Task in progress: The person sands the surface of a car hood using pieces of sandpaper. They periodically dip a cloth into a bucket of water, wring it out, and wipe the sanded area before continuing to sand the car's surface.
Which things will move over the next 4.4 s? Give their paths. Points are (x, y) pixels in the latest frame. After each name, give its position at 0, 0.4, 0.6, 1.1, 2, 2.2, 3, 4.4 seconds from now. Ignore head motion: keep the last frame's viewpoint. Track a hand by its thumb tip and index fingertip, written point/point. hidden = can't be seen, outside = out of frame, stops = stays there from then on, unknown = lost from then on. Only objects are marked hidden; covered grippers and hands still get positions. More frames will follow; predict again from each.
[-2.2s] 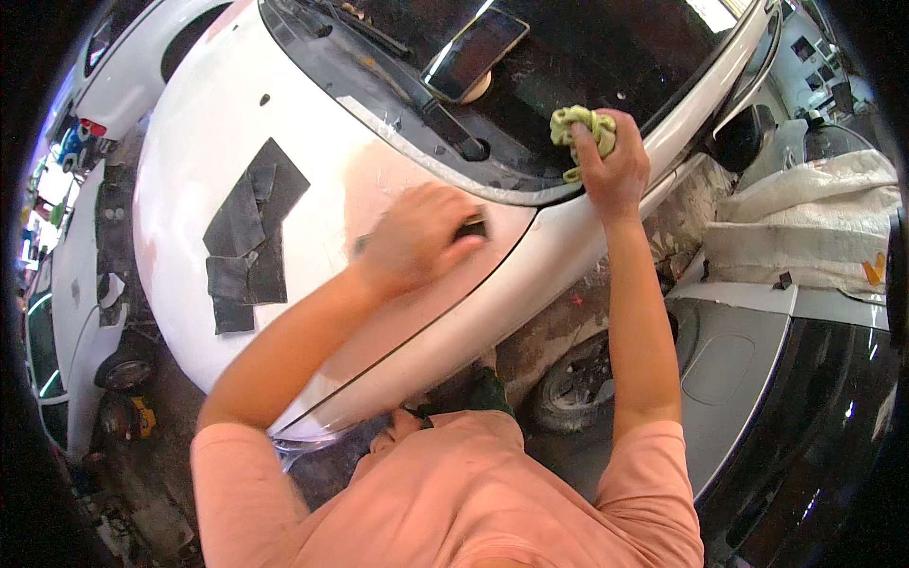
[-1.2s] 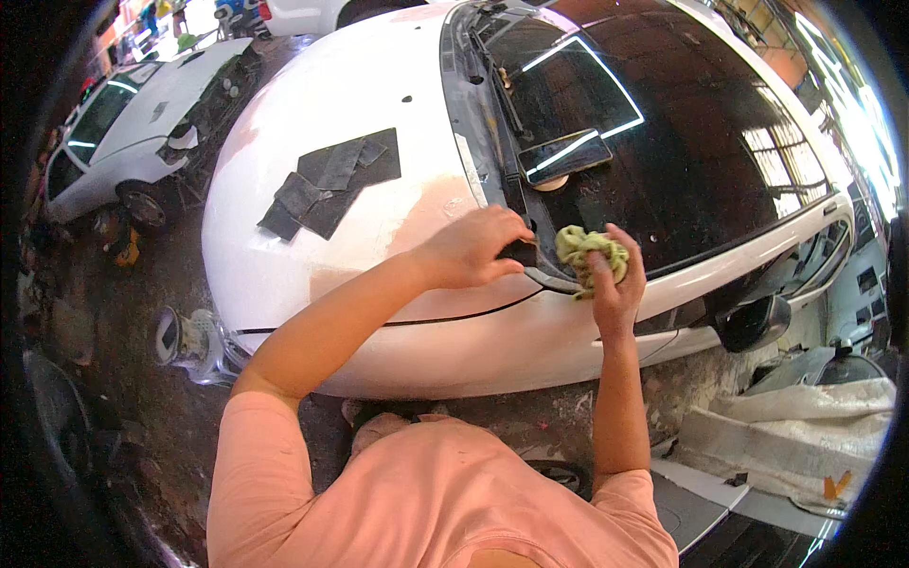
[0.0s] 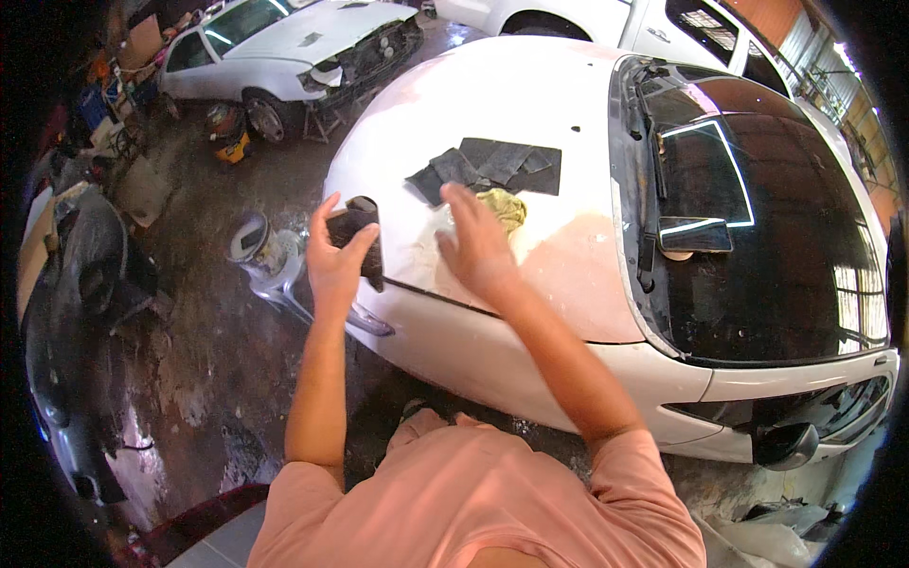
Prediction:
yellow-green cloth: (503, 212) (503, 212) (503, 212) (503, 212) (636, 222) (655, 235) (517, 219) (510, 219)
black sanding block wrapped in sandpaper: (357, 233) (402, 229) (399, 242) (591, 281) (590, 297) (549, 236) (564, 237) (611, 309)
left hand: (374, 227)/(342, 198) (393, 212)/(372, 209) (366, 225)/(356, 227) (498, 231)/(487, 193) (639, 230)/(641, 216) (645, 239)/(646, 223) (520, 217)/(518, 194) (513, 219)/(512, 196)
right hand: (440, 240)/(449, 190) (411, 256)/(410, 210) (389, 254)/(381, 220) (587, 301)/(591, 272) (594, 301)/(590, 275) (573, 266)/(571, 246) (578, 262)/(569, 236) (614, 318)/(595, 291)

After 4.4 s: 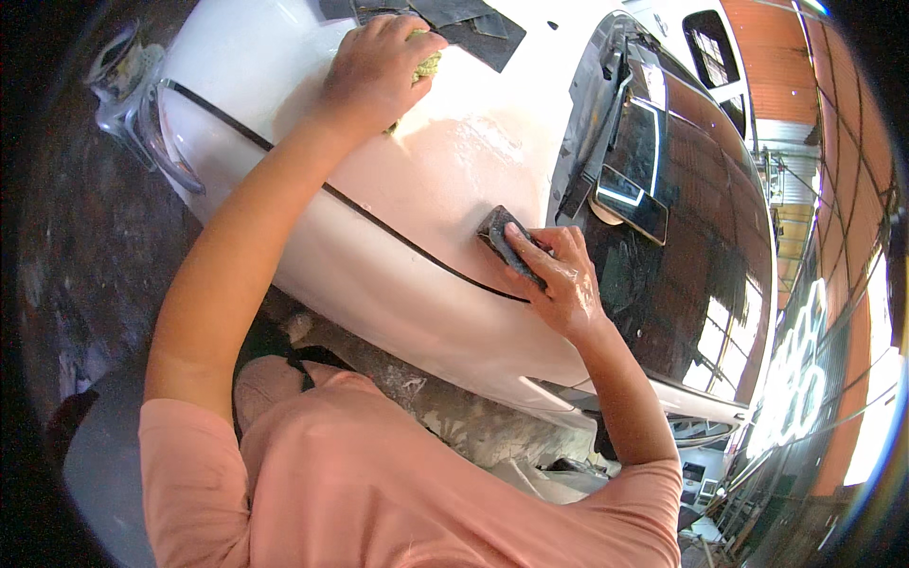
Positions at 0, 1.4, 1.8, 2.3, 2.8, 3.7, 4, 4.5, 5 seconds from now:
black sanding block wrapped in sandpaper: (508, 241) (522, 236) (528, 249) (507, 201) (504, 143) (504, 232) (496, 156) (492, 233) (576, 110)
left hand: (423, 72)/(438, 42) (424, 70)/(439, 38) (423, 69)/(438, 38) (431, 75)/(443, 42) (428, 73)/(442, 40) (425, 76)/(440, 42) (424, 74)/(439, 39) (416, 73)/(432, 38) (414, 69)/(416, 16)
right hand: (506, 253)/(498, 210) (522, 255)/(518, 216) (530, 262)/(518, 222) (507, 220)/(504, 179) (504, 183)/(506, 146) (507, 244)/(502, 207) (506, 195)/(506, 157) (492, 244)/(494, 210) (578, 127)/(579, 111)

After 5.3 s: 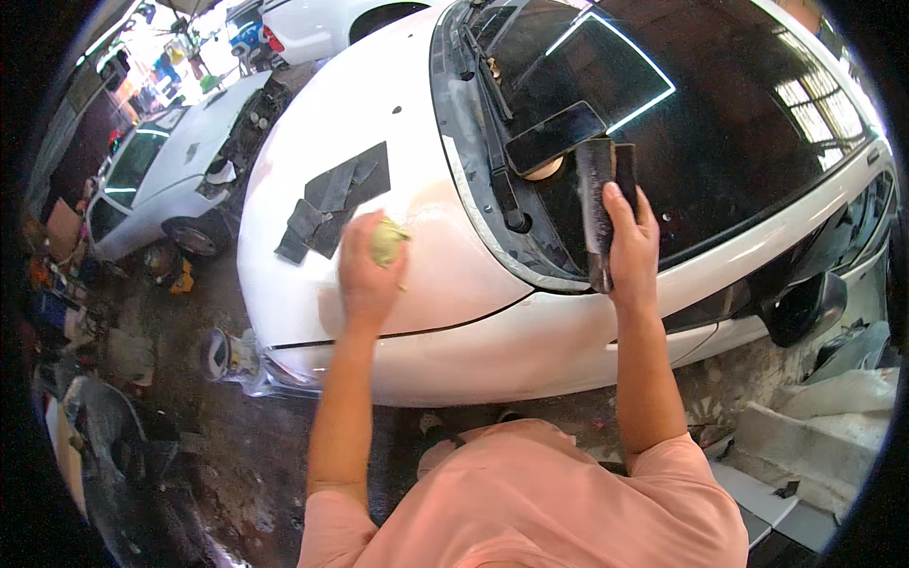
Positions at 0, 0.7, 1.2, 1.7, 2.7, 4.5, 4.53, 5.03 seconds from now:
yellow-green cloth: (386, 241) (363, 255) (348, 268) (235, 360) (235, 370) (511, 256) (513, 257) (371, 253)
black sanding block wrapped in sandpaper: (606, 199) (612, 215) (618, 218) (474, 236) (490, 262) (435, 254) (440, 250) (461, 210)
left hand: (402, 249)/(383, 214) (370, 260)/(361, 242) (358, 284)/(341, 257) (226, 353)/(224, 354) (233, 376)/(231, 367) (498, 247)/(523, 243) (500, 248)/(525, 245) (365, 269)/(374, 237)
right hand: (606, 184)/(593, 182) (616, 206)/(605, 196) (616, 218)/(613, 202) (472, 253)/(488, 221) (482, 271)/(501, 246) (438, 268)/(445, 239) (443, 263)/(449, 232) (460, 237)/(465, 209)

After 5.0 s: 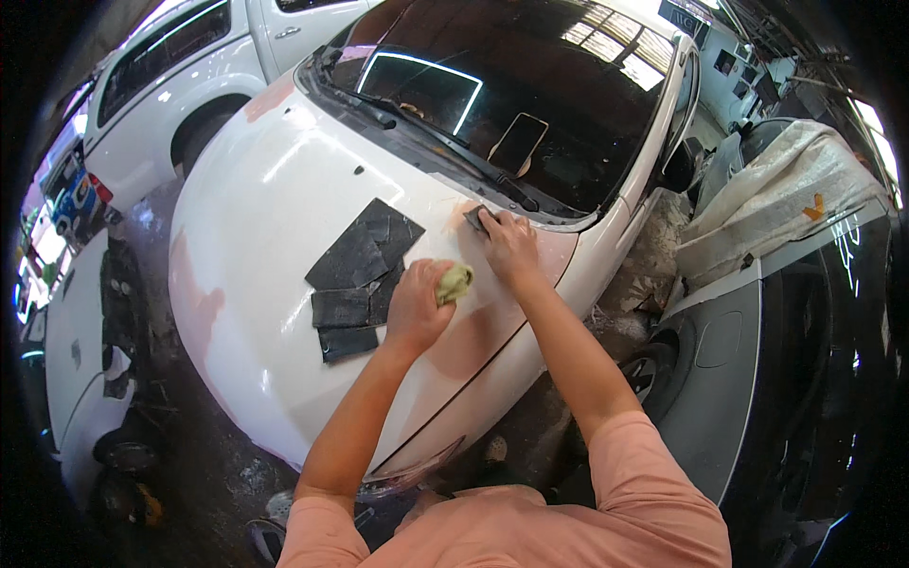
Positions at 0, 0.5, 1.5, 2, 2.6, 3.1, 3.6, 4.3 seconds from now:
yellow-green cloth: (453, 283) (423, 309) (426, 310) (417, 310) (432, 309) (431, 309) (418, 308) (429, 303)
black sanding block wrapped in sandpaper: (479, 220) (480, 279) (466, 218) (469, 265) (476, 215) (480, 204) (465, 260) (475, 197)
left hand: (453, 300)/(449, 267) (441, 329)/(426, 296) (452, 324)/(432, 294) (443, 322)/(422, 294) (453, 322)/(434, 293) (452, 324)/(433, 295) (441, 322)/(419, 293) (446, 319)/(430, 290)
right hand: (491, 239)/(482, 218) (486, 289)/(480, 266) (475, 235)/(470, 214) (474, 273)/(472, 251) (479, 229)/(480, 207) (485, 216)/(484, 195) (472, 275)/(466, 250) (482, 214)/(482, 194)

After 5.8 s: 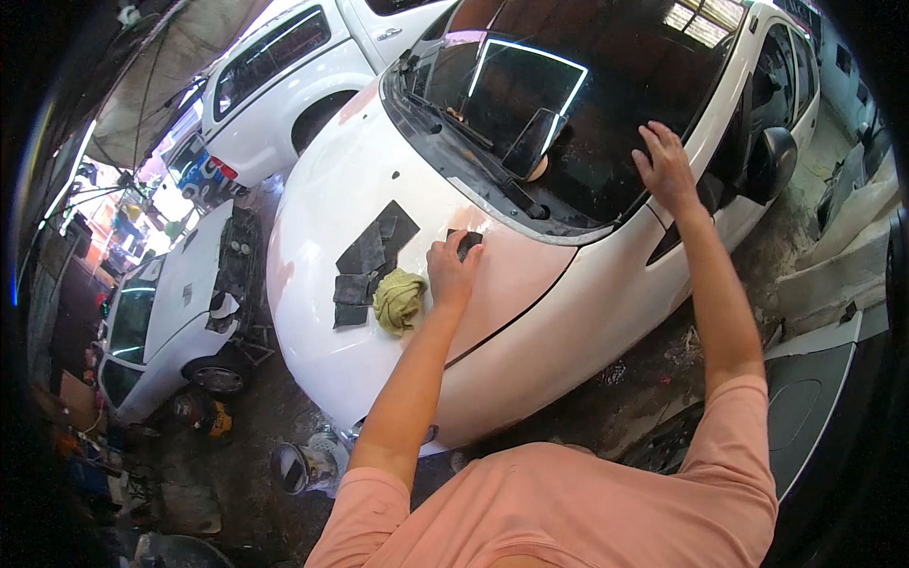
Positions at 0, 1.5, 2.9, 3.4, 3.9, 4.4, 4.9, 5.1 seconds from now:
black sanding block wrapped in sandpaper: (466, 243) (465, 217) (484, 226) (483, 222) (491, 234) (486, 225) (487, 221) (505, 236)
left hand: (478, 248)/(465, 237) (476, 234)/(467, 223) (493, 240)/(486, 225) (489, 235)/(483, 220) (492, 246)/(487, 230) (491, 237)/(485, 223) (491, 233)/(485, 220) (508, 249)/(503, 233)

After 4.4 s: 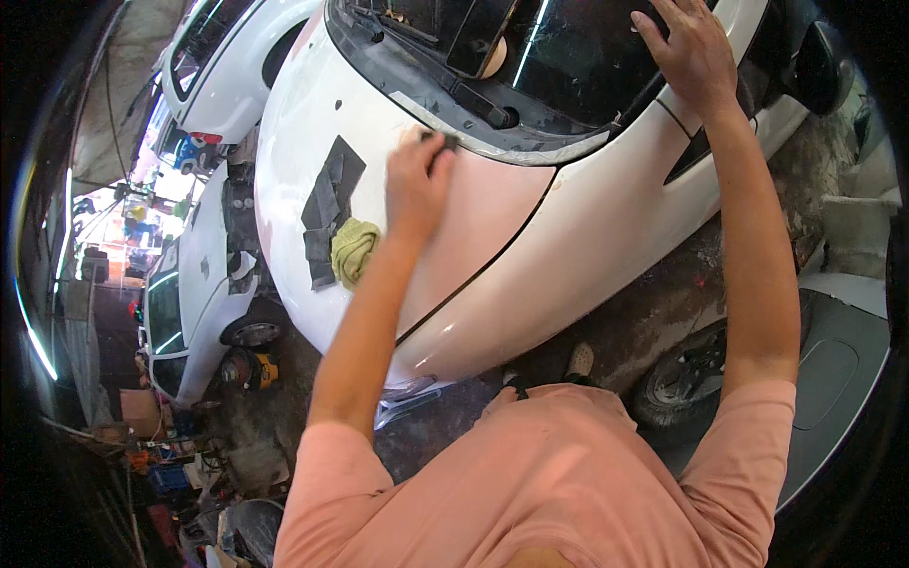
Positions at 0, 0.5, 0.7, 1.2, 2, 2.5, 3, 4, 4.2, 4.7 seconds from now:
black sanding block wrapped in sandpaper: (439, 142) (439, 138) (464, 152) (413, 132) (425, 134) (488, 165) (418, 127) (508, 179) (488, 194) (478, 204)
left hand: (448, 157)/(439, 140) (447, 152)/(438, 135) (472, 169)/(463, 148) (423, 142)/(415, 129) (436, 144)/(425, 132) (486, 177)/(478, 157) (424, 133)/(417, 122) (510, 205)/(515, 175) (492, 217)/(499, 188) (483, 225)/(491, 199)

